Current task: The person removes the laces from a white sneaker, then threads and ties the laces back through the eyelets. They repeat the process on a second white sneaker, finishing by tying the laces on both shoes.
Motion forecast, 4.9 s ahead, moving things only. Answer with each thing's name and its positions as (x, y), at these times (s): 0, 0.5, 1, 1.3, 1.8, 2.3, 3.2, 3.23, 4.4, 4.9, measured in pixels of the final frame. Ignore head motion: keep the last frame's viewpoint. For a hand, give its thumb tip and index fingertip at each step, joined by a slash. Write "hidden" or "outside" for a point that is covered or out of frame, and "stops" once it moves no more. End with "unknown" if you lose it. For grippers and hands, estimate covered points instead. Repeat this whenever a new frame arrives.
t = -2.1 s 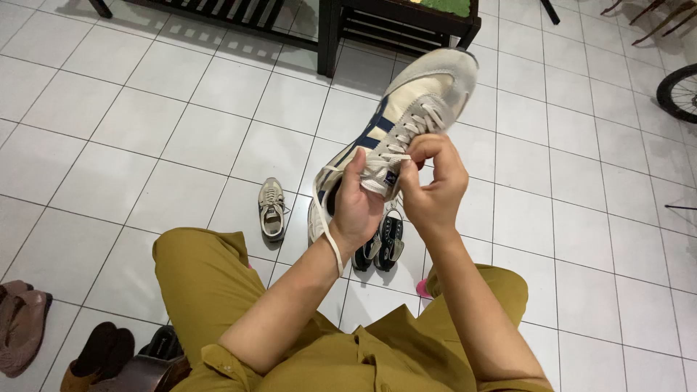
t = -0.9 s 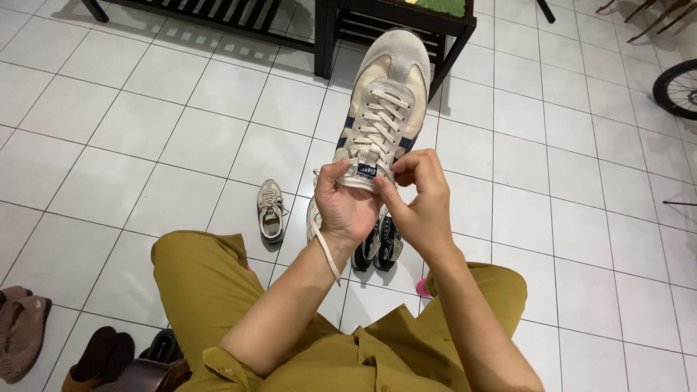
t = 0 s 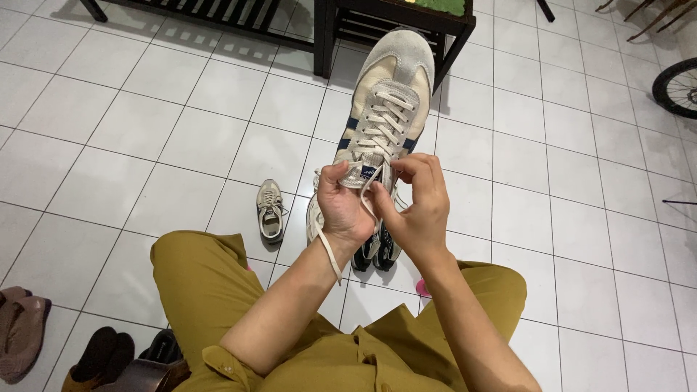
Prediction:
white sneaker with navy stripes: (386, 113) (393, 120) (403, 133) (400, 130) (386, 123) (387, 126) (392, 131) (390, 131) (395, 136) (394, 137)
white shoelace: (377, 151) (380, 142) (384, 164) (378, 167) (367, 162) (368, 160) (379, 162) stops
left hand: (340, 160)/(368, 150) (347, 166)/(378, 153) (338, 160)/(386, 156) (340, 161)/(380, 155) (326, 151)/(374, 144) (328, 154)/(376, 145) (340, 157)/(382, 139) (341, 157)/(381, 140) (347, 156)/(389, 146) (345, 155)/(386, 144)
right hand: (376, 184)/(396, 165) (372, 168)/(371, 157) (386, 183)/(396, 183) (376, 194)/(385, 190) (372, 190)/(368, 187) (373, 185)/(375, 185) (401, 139)/(430, 119) (401, 140)/(429, 119) (406, 147)/(419, 125) (399, 154)/(418, 127)

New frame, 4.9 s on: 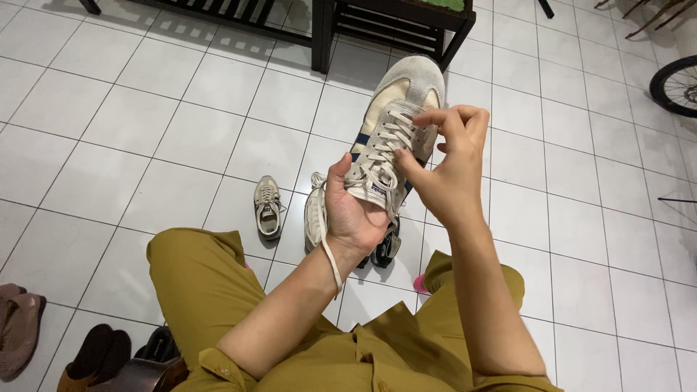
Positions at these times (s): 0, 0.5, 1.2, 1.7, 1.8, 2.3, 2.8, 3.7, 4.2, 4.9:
white sneaker with navy stripes: (393, 134) (400, 133) (392, 132) (401, 145) (395, 152) (389, 145) (396, 150) (397, 168) (392, 179) (387, 120)
white shoelace: (381, 161) (382, 165) (386, 164) (401, 164) (407, 156) (397, 167) (398, 175) (408, 167) (393, 173) (377, 143)
left hand: (344, 153)/(385, 141) (340, 153)/(385, 148) (336, 159)/(378, 146) (382, 189)/(397, 169) (382, 189)/(392, 166) (378, 186)/(388, 158) (353, 156)/(396, 155) (363, 155)/(402, 154) (372, 162)/(402, 163) (357, 159)/(379, 146)
right hand: (398, 152)/(418, 124) (392, 192)/(393, 201) (400, 206)/(408, 208) (422, 149)/(417, 166) (480, 123)/(473, 131) (468, 164)/(459, 184) (452, 170)/(448, 187) (455, 103)/(459, 68) (390, 160)/(390, 154) (396, 163)/(399, 144)

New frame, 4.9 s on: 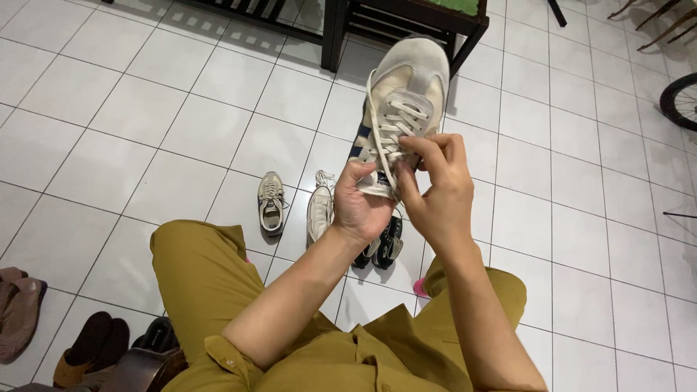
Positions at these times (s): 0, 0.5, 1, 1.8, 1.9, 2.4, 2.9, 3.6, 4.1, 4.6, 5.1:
white sneaker with navy stripes: (399, 122) (396, 130) (394, 141) (387, 147) (384, 147) (381, 153) (361, 122) (395, 127) (390, 136) (382, 146) (401, 128)
white shoelace: (389, 145) (396, 154) (396, 161) (399, 158) (397, 160) (397, 164) (356, 151) (384, 157) (391, 155) (391, 157) (396, 158)
left hand: (367, 160)/(390, 148) (371, 168)/(392, 157) (373, 172)/(391, 166) (372, 186)/(379, 181) (367, 182)/(379, 182) (373, 193)/(382, 167) (323, 142)/(356, 124) (350, 153)/(388, 147) (362, 164)/(387, 159) (373, 174)/(394, 171) (365, 152)/(398, 148)
right hand: (407, 166)/(411, 146) (439, 142)/(443, 134) (434, 141)/(424, 137) (467, 83)/(481, 65) (462, 81)/(474, 67) (374, 217)/(357, 209) outside (385, 180)/(401, 177) (396, 177)/(403, 179) (392, 182)/(403, 183) (412, 171)/(418, 167)

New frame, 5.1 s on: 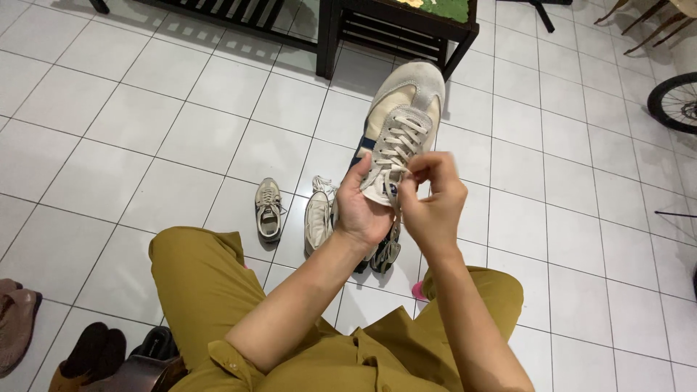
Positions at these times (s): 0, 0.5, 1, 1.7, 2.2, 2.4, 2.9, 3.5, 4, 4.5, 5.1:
white sneaker with navy stripes: (400, 132) (391, 139) (388, 130) (353, 111) (379, 127) (382, 130) (391, 133) (396, 142) (399, 131) (391, 143) (385, 154)
white shoelace: (394, 161) (390, 166) (392, 173) (352, 137) (378, 149) (383, 147) (394, 154) (397, 150) (394, 154) (400, 150) (389, 158)
left hand: (364, 155)/(397, 152) (355, 142)/(387, 138) (346, 139)/(376, 134) (331, 143)/(338, 133) (345, 156)/(378, 149) (370, 160)/(386, 150) (375, 162)/(389, 157) (359, 153)/(399, 150) (348, 152)/(393, 147) (361, 155)/(401, 152) (354, 145)/(397, 145)
right hand: (410, 173)/(416, 169) (410, 190)/(427, 199) (486, 198)/(493, 211) (435, 235)/(435, 230) (383, 174)/(391, 154) (388, 170)/(399, 152) (407, 178)/(405, 162) (390, 174)/(390, 169) (398, 176)/(404, 166) (395, 166)/(398, 161) (380, 185)/(383, 194)

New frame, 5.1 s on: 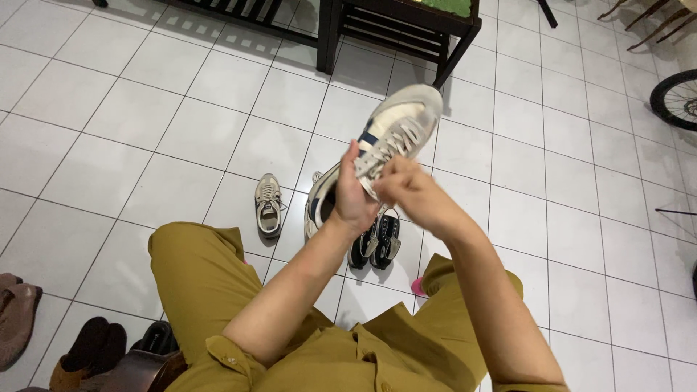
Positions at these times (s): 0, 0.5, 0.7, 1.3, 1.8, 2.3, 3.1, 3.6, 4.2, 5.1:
white sneaker with navy stripes: (383, 150) (377, 141) (374, 145) (389, 157) (392, 159) (385, 172) (384, 179) (379, 139) (381, 147) (380, 127)
white shoelace: (388, 154) (382, 142) (384, 142) (393, 171) (400, 175) (399, 168) (383, 177) (370, 158) (386, 160) (376, 151)
left hand: (352, 141)/(395, 140) (337, 143)/(382, 140) (337, 150)/(383, 146) (360, 155)/(396, 156) (376, 161)/(405, 163) (368, 162)/(387, 162) (366, 162)/(383, 161) (324, 150)/(367, 140) (370, 164)/(383, 160) (321, 131)/(361, 121)
right hand: (378, 181)/(381, 190) (366, 183)/(374, 166) (365, 182)/(372, 178) (386, 182)/(387, 196) (396, 195)/(375, 183) (437, 130)/(420, 127) (367, 139)/(358, 116) (378, 178)/(392, 169) (400, 166)/(409, 167) (431, 169)/(437, 191)

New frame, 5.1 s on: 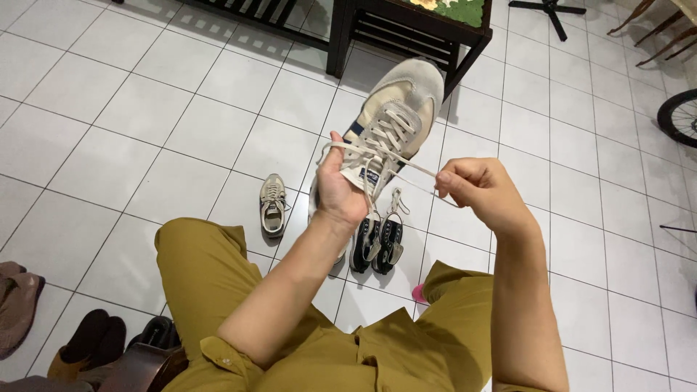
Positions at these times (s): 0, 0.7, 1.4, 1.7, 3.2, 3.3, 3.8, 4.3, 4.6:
white shoelace: (383, 155) (391, 159) (388, 163) (397, 161) (379, 159) (379, 158) (383, 158) (379, 158) (373, 163)
left hand: (330, 133)/(370, 125) (341, 147)/(372, 136) (335, 143)/(357, 136) (340, 144)/(372, 135) (365, 190)/(383, 160) (364, 190)/(383, 160) (362, 161)/(378, 158) (353, 161)/(382, 155) (346, 153)/(383, 152)
right hand: (438, 174)/(443, 196) (482, 209)/(474, 222) (505, 224)/(501, 230) (539, 197)/(533, 212) (387, 175)/(394, 161) (390, 178)/(397, 161) (373, 220)/(375, 217) (377, 174)/(392, 164) (380, 170)/(385, 165)

